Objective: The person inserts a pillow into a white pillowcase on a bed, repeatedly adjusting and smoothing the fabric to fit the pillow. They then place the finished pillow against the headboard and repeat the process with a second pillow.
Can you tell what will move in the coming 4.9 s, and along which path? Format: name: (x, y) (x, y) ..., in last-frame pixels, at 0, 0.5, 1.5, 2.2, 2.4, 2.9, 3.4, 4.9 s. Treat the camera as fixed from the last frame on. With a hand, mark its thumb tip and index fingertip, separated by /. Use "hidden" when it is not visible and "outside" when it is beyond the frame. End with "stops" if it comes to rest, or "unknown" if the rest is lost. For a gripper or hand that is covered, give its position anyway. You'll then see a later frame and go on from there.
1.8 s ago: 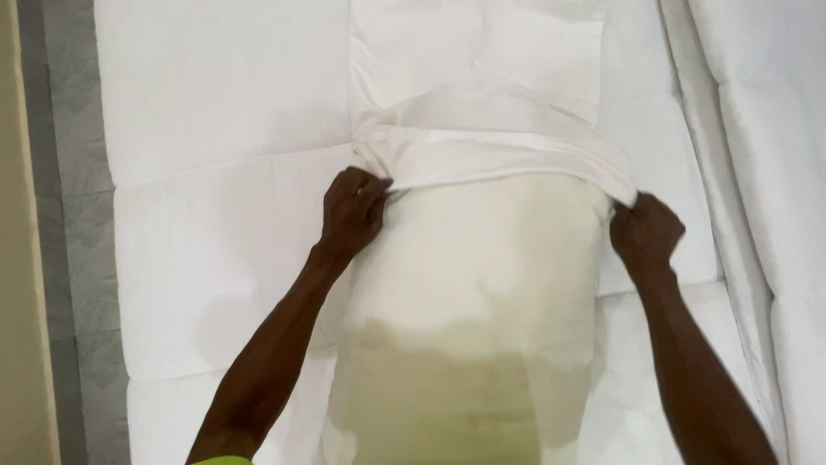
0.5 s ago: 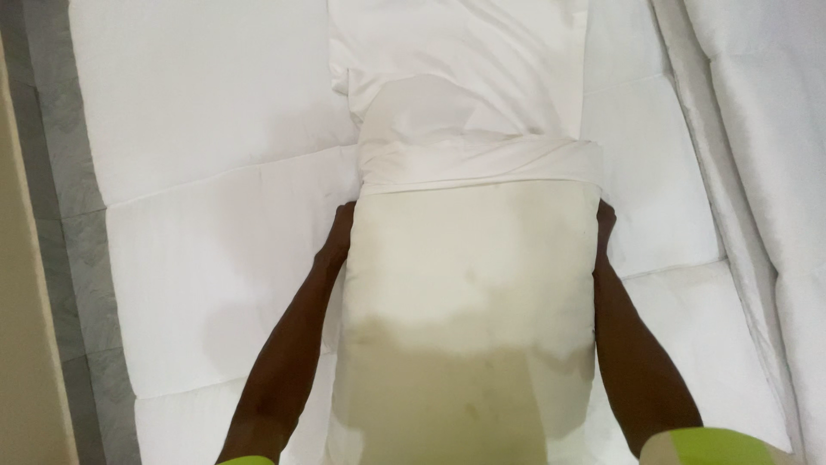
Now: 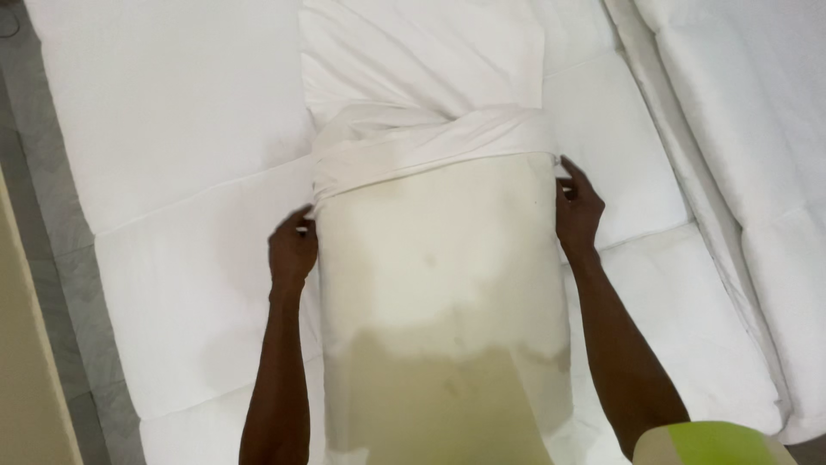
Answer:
cream pillow: (441, 300) (428, 271) (421, 323) (423, 329) (426, 321) (437, 299) (439, 331) (398, 310)
white pillowcase: (429, 88) (422, 53) (431, 115) (403, 141) (416, 124) (432, 87) (457, 135) (387, 143)
left hand: (307, 225)/(305, 212) (527, 175)/(535, 145) (322, 188)/(320, 174) (354, 306)/(355, 298) (330, 261)/(333, 247) (520, 227)/(532, 195) (496, 248)/(491, 223) (329, 268)/(327, 252)
right hand: (554, 184)/(563, 163) (548, 136)/(550, 131) (369, 252)/(361, 231) (363, 245)/(373, 227) (378, 260)/(387, 232) (543, 166)/(543, 154) (520, 303)/(511, 293) (377, 235)/(389, 205)

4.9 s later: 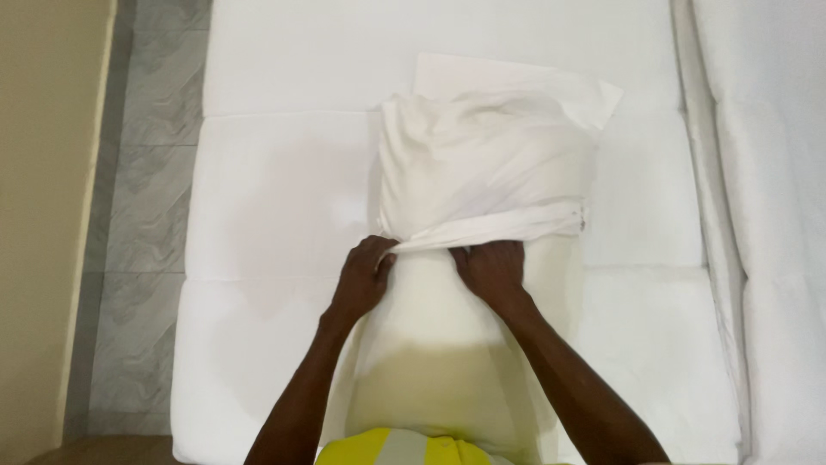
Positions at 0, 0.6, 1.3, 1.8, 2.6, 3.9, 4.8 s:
cream pillow: (458, 316) (475, 300) (475, 326) (488, 266) (449, 281) (446, 363) (462, 361)
white pillowcase: (488, 155) (500, 128) (517, 153) (516, 44) (420, 116) (417, 196) (464, 211)
left hand: (392, 257)/(397, 241) (551, 249)/(567, 220) (520, 293)/(528, 273) (415, 220)/(422, 206) (374, 183)/(366, 163) (360, 324)/(349, 304) (499, 251)/(485, 232)
right hand: (450, 238)/(470, 213) (576, 185)/(573, 175) (582, 265)/(596, 245) (604, 242)/(568, 197) (391, 243)/(388, 223) (432, 285)/(448, 256) (524, 350)/(519, 345)

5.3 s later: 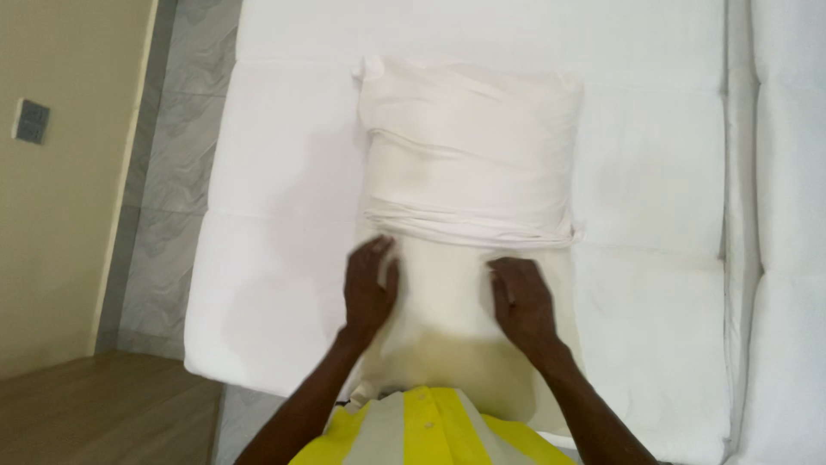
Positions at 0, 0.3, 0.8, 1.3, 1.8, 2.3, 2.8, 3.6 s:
cream pillow: (458, 310) (459, 293) (445, 289) (446, 288) (480, 242) (486, 215) (467, 214) (433, 282)
white pillowcase: (470, 152) (466, 148) (442, 146) (460, 145) (471, 82) (491, 27) (465, 11) (424, 116)
left hand: (394, 259)/(388, 237) (373, 197)/(374, 185) (413, 256)/(411, 242) (385, 236)/(384, 218) (400, 195)/(404, 184) (435, 151)/(428, 131) (478, 86)/(483, 76) (349, 245)/(344, 237)
right hand: (495, 278)/(492, 264) (404, 240)/(395, 215) (412, 151)/(415, 129) (483, 261)/(490, 240) (566, 226)/(571, 199) (497, 205)/(506, 154) (472, 109)/(476, 87) (532, 252)/(524, 243)

